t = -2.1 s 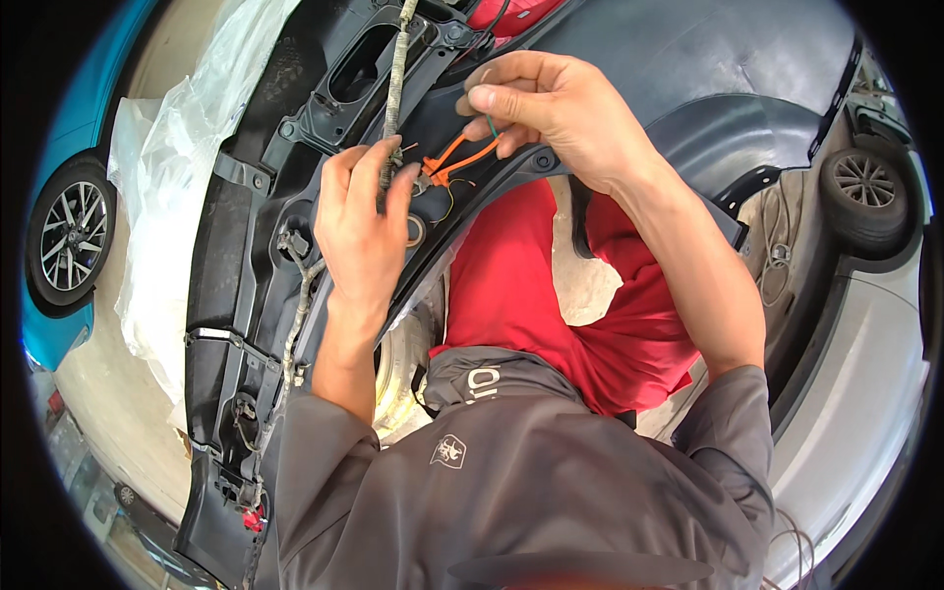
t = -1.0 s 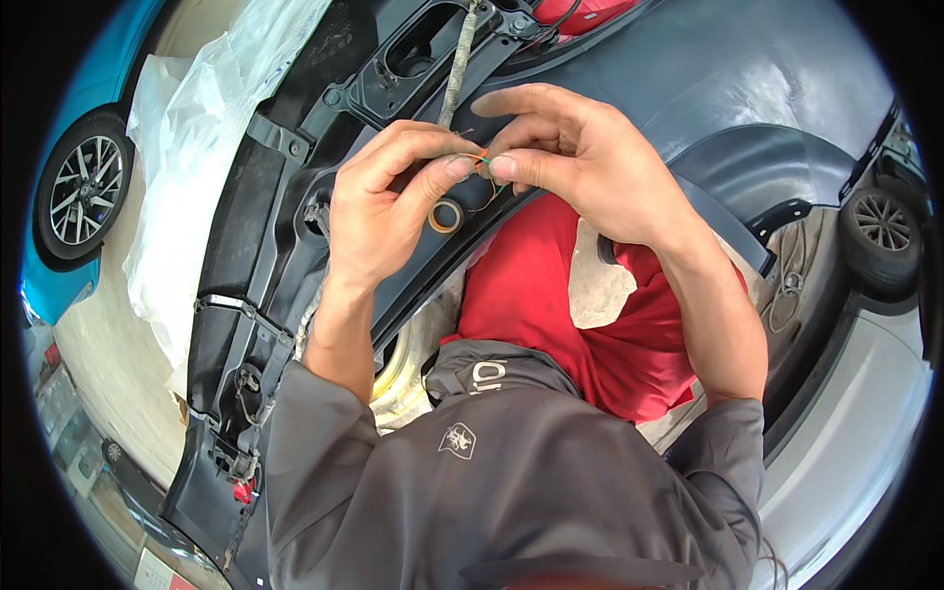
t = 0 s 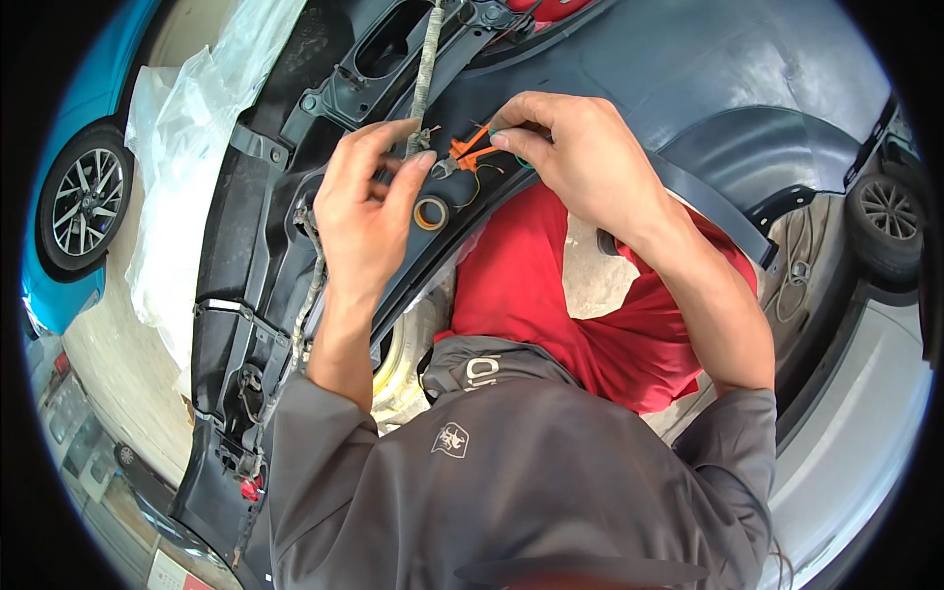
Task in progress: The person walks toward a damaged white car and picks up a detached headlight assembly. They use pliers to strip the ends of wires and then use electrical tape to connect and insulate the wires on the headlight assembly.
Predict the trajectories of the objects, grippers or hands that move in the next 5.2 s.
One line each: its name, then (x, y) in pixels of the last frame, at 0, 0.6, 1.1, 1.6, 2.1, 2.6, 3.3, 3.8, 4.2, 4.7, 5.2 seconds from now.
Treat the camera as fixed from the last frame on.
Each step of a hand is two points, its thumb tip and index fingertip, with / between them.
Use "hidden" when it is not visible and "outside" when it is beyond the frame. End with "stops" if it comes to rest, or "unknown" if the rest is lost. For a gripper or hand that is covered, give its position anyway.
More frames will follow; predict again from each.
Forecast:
short green wire: (490, 130) (460, 138) (448, 141) (445, 144) hidden hidden (456, 141) (453, 141) (451, 141) (453, 134) (455, 126)
left hand: (423, 157)/(412, 130) (434, 147)/(422, 125) (435, 149)/(415, 113) (434, 152)/(431, 129) (431, 150)/(431, 136) (426, 144)/(426, 131) (426, 149)/(428, 134) (431, 150)/(433, 136) (435, 148)/(436, 135) (437, 147)/(437, 137) (436, 138)/(436, 128)
right hand: (505, 141)/(506, 125) (472, 144)/(468, 143) (450, 149)/(450, 141) (457, 146)/(453, 139) (446, 140)/(453, 141) (460, 151)/(445, 126) (464, 158)/(459, 138) (474, 152)/(451, 140) (477, 142)/(449, 130) (475, 145)/(462, 136) (458, 132)/(452, 113)

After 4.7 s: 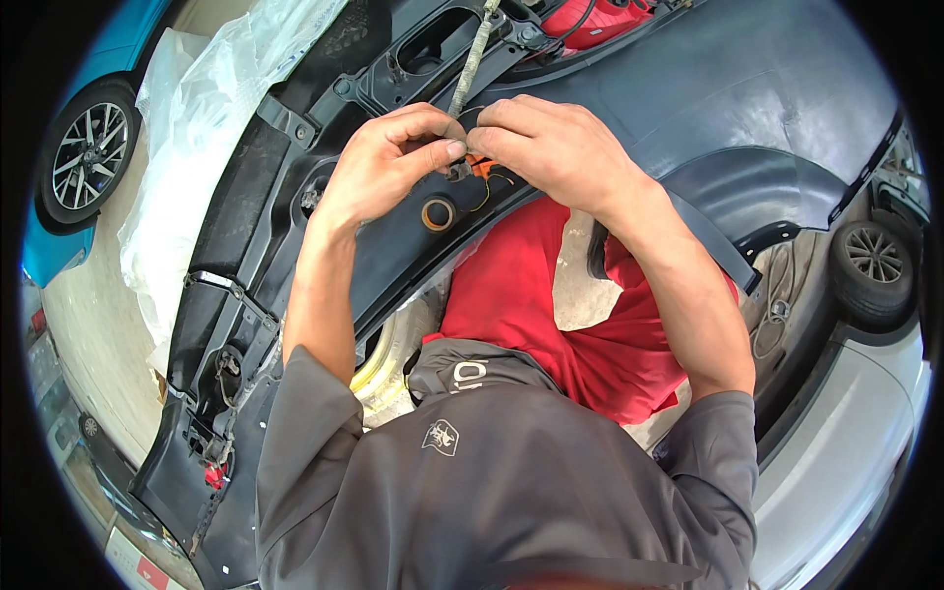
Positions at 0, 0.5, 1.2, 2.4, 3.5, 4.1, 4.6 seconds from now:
left hand: (460, 149)/(460, 140) (459, 140)/(459, 132) (458, 145)/(461, 135) (464, 139)/(467, 127) (461, 148)/(467, 130) (467, 140)/(457, 132) (385, 130)/(371, 103)
right hand: (496, 152)/(486, 141) (483, 137)/(479, 120) (484, 158)/(479, 146) (493, 141)/(490, 114) (498, 138)/(494, 129) (488, 151)/(482, 137) (399, 103)/(404, 87)

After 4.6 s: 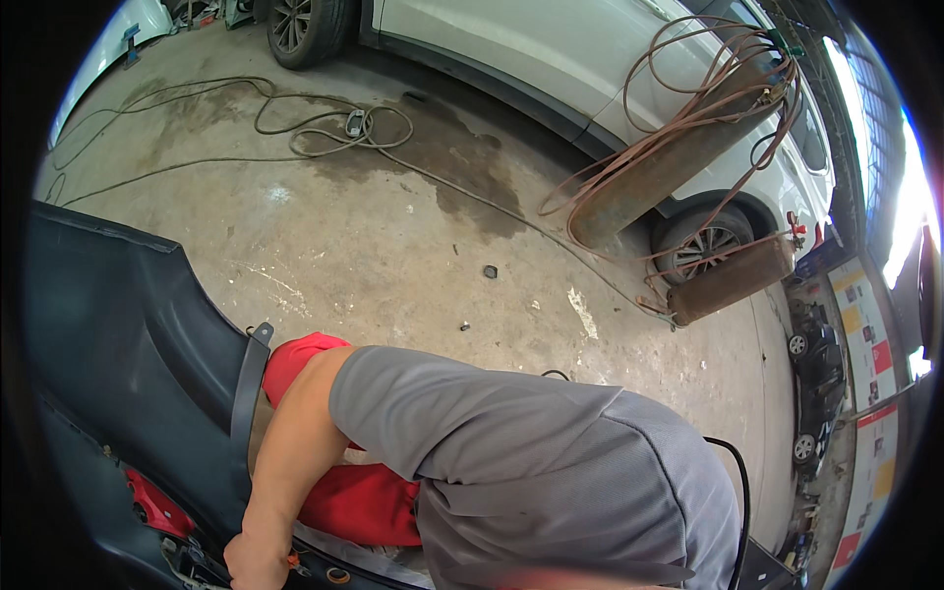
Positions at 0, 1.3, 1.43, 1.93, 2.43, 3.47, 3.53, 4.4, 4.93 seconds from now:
left hand: outside (267, 577)/(265, 569) (263, 574)/(264, 567) (269, 567)/(258, 568) (266, 562)/(251, 553) (270, 564)/(266, 559) (269, 564)/(264, 560) (259, 569)/(240, 568) (265, 563)/(249, 562)
right hand: (263, 589)/(252, 581) (272, 560)/(265, 562) (264, 561)/(260, 557) (260, 552)/(257, 548) (263, 552)/(258, 557) (260, 550)/(255, 556) (259, 551)/(253, 555) (215, 519)/(210, 516) (207, 529)/(201, 524)

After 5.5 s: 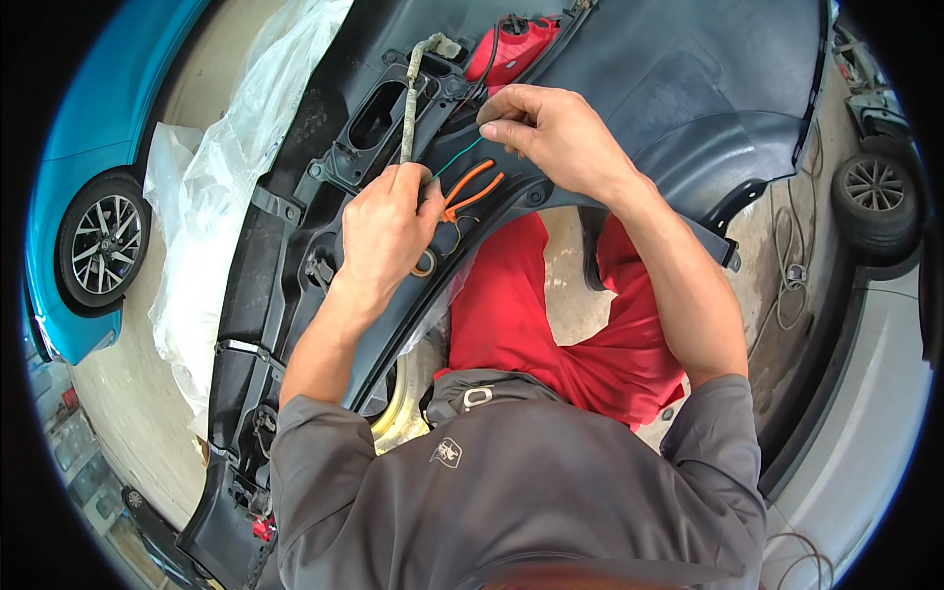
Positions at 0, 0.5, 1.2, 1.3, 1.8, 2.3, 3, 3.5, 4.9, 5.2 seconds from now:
short green wire: (457, 155) (465, 137) (444, 147) (445, 147) (440, 128) (455, 107) (458, 107) (459, 107) (449, 147) (448, 156)
thin black lamp wire: (488, 65) (488, 65) (483, 69) (483, 68) (496, 66) (498, 55) (501, 54) (501, 51) (505, 46) (506, 55)
left hand: (432, 184)/(421, 181) (464, 157)/(455, 137) (447, 159)/(441, 146) (446, 158)/(439, 143) (447, 143)/(441, 129) (452, 118)/(444, 108) (466, 116)/(455, 97) (462, 116)/(455, 100) (455, 117)/(454, 108) (460, 128)/(460, 114)
right hand: (488, 127)/(486, 118) (484, 121)/(479, 112) (441, 110)/(439, 122) (443, 109)/(441, 121) (483, 94)/(480, 92) (476, 105)/(478, 94) (475, 109)/(470, 97) (469, 107)/(467, 98) (476, 118)/(470, 101) (484, 125)/(477, 114)

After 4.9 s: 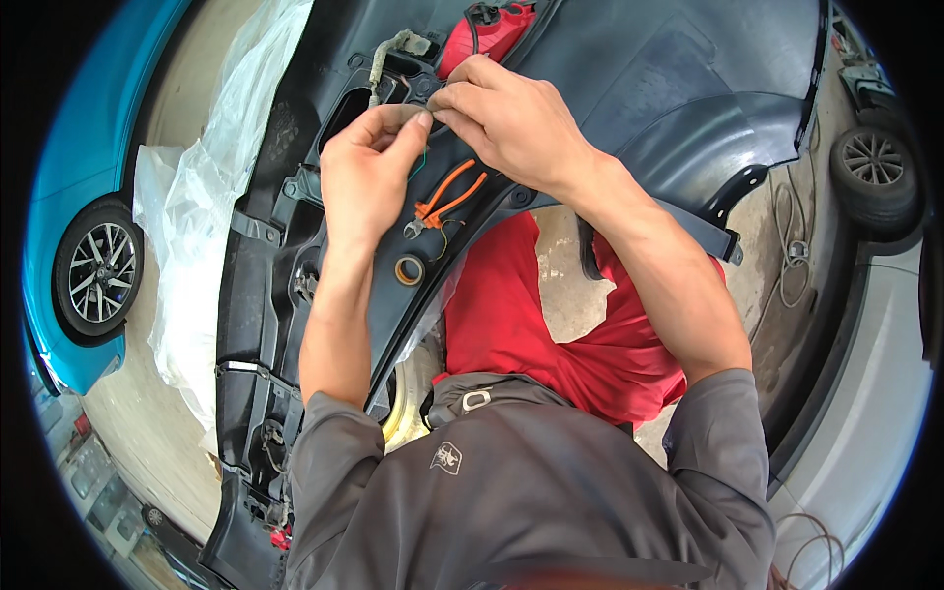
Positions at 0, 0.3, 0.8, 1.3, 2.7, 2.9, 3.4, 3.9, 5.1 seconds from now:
short green wire: (423, 153) (423, 163) (424, 179) (420, 175) (425, 172) (421, 176) (417, 170) (413, 164) hidden
left hand: (426, 121)/(425, 111) (433, 132)/(432, 117) (436, 130)/(438, 131) (431, 118)/(436, 120) (429, 124)/(430, 121) (425, 122)/(432, 128) (421, 130)/(421, 113) (425, 115)/(435, 126) (430, 134)/(429, 113)

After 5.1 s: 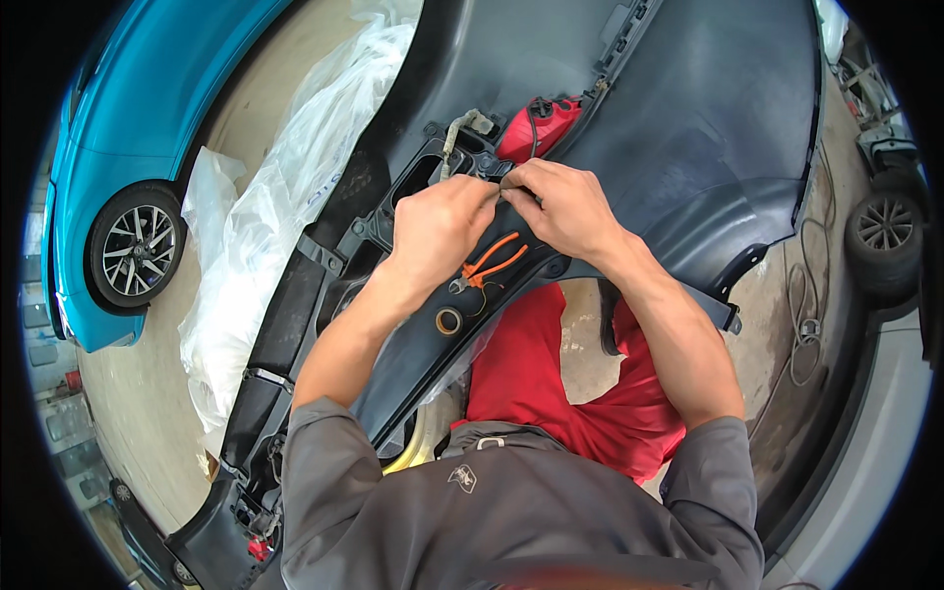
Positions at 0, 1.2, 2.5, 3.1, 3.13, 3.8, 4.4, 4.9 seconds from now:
roll of black electrical tape: (448, 320) (448, 320) (476, 275) (510, 256) (510, 256) (515, 246) stops
thin black lamp wire: (534, 137) (537, 145) (526, 167) stops
left hand: (488, 205)/(489, 187) (489, 213)/(493, 200) (474, 314)/(467, 296) (498, 286)/(493, 264) (496, 286)/(489, 261) (486, 279)/(480, 256) (482, 270)/(476, 253) (481, 261)/(472, 253)
right hand: (514, 196)/(511, 184) (517, 193)/(512, 181) (543, 216)/(520, 223) (522, 291)/(524, 265) (523, 291)/(524, 264) (514, 291)/(510, 257) stops

